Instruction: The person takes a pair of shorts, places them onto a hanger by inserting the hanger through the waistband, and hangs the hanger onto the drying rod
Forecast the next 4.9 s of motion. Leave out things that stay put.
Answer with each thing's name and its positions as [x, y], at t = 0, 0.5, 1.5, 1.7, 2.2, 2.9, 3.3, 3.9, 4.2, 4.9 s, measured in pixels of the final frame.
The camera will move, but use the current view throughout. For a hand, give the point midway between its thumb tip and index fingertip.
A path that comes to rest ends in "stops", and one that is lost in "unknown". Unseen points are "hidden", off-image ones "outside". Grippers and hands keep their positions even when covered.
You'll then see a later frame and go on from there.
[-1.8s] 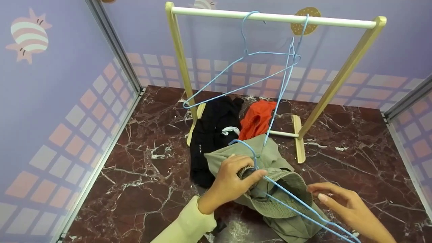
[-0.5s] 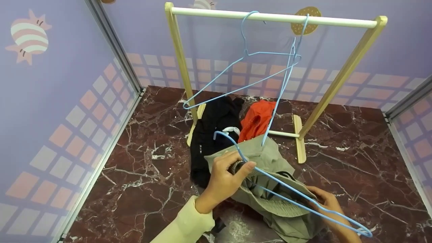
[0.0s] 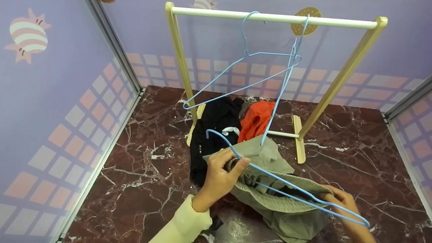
olive green shorts: [273, 190] [284, 193] [294, 192] [293, 191] [292, 193] [289, 194] [283, 193] [277, 192] [273, 191] [273, 191]
blue wire hanger: [255, 167] [251, 164] [255, 166] [257, 167] [262, 170] [268, 174] [268, 174] [268, 172] stops
left hand: [244, 159] [243, 157] [249, 159] [251, 161] [252, 167] [257, 171] [258, 172] [257, 169] stops
right hand: [316, 185] [335, 188] [352, 182] [353, 179] [350, 186] [338, 180] [322, 177] [308, 177] [305, 185] [305, 186]

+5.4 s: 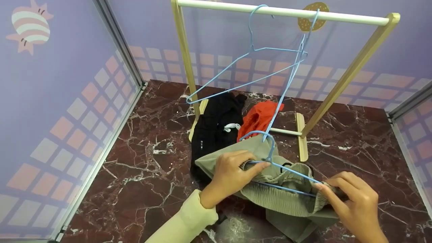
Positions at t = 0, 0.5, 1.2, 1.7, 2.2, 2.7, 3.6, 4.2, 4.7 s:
blue wire hanger: [273, 167] [279, 164] [287, 165] [291, 163] [296, 163] [298, 169] [296, 172] [294, 168] [296, 166]
left hand: [260, 163] [253, 161] [243, 160] [235, 155] [222, 147] [216, 141] [214, 141] [226, 147] [237, 141]
right hand: [316, 182] [325, 182] [337, 181] [340, 182] [346, 183] [336, 188] [330, 208] [330, 202] [331, 204]

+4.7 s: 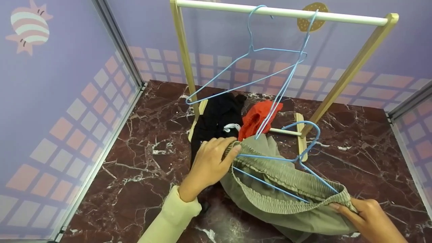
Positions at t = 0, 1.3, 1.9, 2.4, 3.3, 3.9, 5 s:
olive green shorts: [283, 196] [294, 192] [308, 179] [332, 166] [334, 153] [327, 142] [322, 134]
blue wire hanger: [296, 166] [319, 156] [351, 146] [391, 132] [388, 107] [375, 91] [351, 67]
orange drawstring shorts: [259, 119] [259, 119] [259, 119] [259, 119] [259, 119] [256, 151] [255, 154]
left hand: [236, 141] [236, 142] [232, 144] [236, 150] [242, 168] [237, 174] [241, 174]
right hand: [331, 204] [349, 205] [371, 202] [388, 192] [380, 169] [373, 157] [354, 129]

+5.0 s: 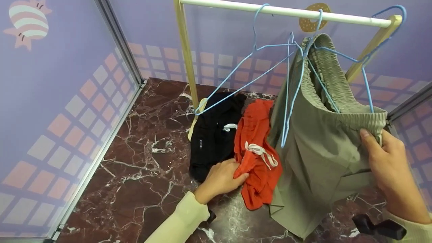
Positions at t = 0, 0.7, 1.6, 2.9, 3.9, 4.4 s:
olive green shorts: [324, 135] [317, 132] stops
blue wire hanger: [354, 69] [347, 64] [335, 68] stops
left hand: [241, 173] [242, 174] [243, 174] [251, 163] [277, 175] [278, 178]
right hand: [356, 131] [347, 116] [335, 121] [301, 158] [270, 156] [276, 154]

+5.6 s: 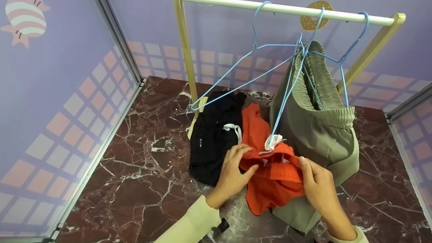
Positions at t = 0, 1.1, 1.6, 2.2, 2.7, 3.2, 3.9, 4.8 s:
orange drawstring shorts: [270, 165] [288, 180] [285, 184] [276, 185] [268, 184] [261, 185] stops
left hand: [253, 155] [255, 164] [248, 162] [242, 160] [238, 160] [237, 162] stops
right hand: [297, 161] [330, 171] [320, 167] [306, 168] [293, 171] [279, 168] [290, 133] [281, 117]

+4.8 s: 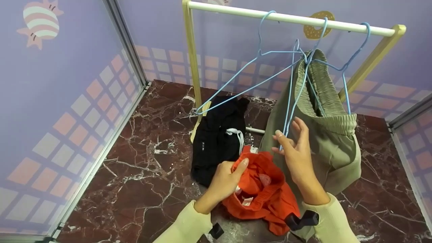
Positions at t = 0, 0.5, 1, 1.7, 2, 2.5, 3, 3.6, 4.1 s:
blue wire hanger: [298, 86] [296, 86] [300, 86] [305, 84] [306, 84] [309, 86] [311, 85] [311, 94] [310, 104]
right hand: [284, 122] [285, 120] [287, 115] [290, 111] [291, 113] [292, 116] [296, 116] [296, 128] [298, 140]

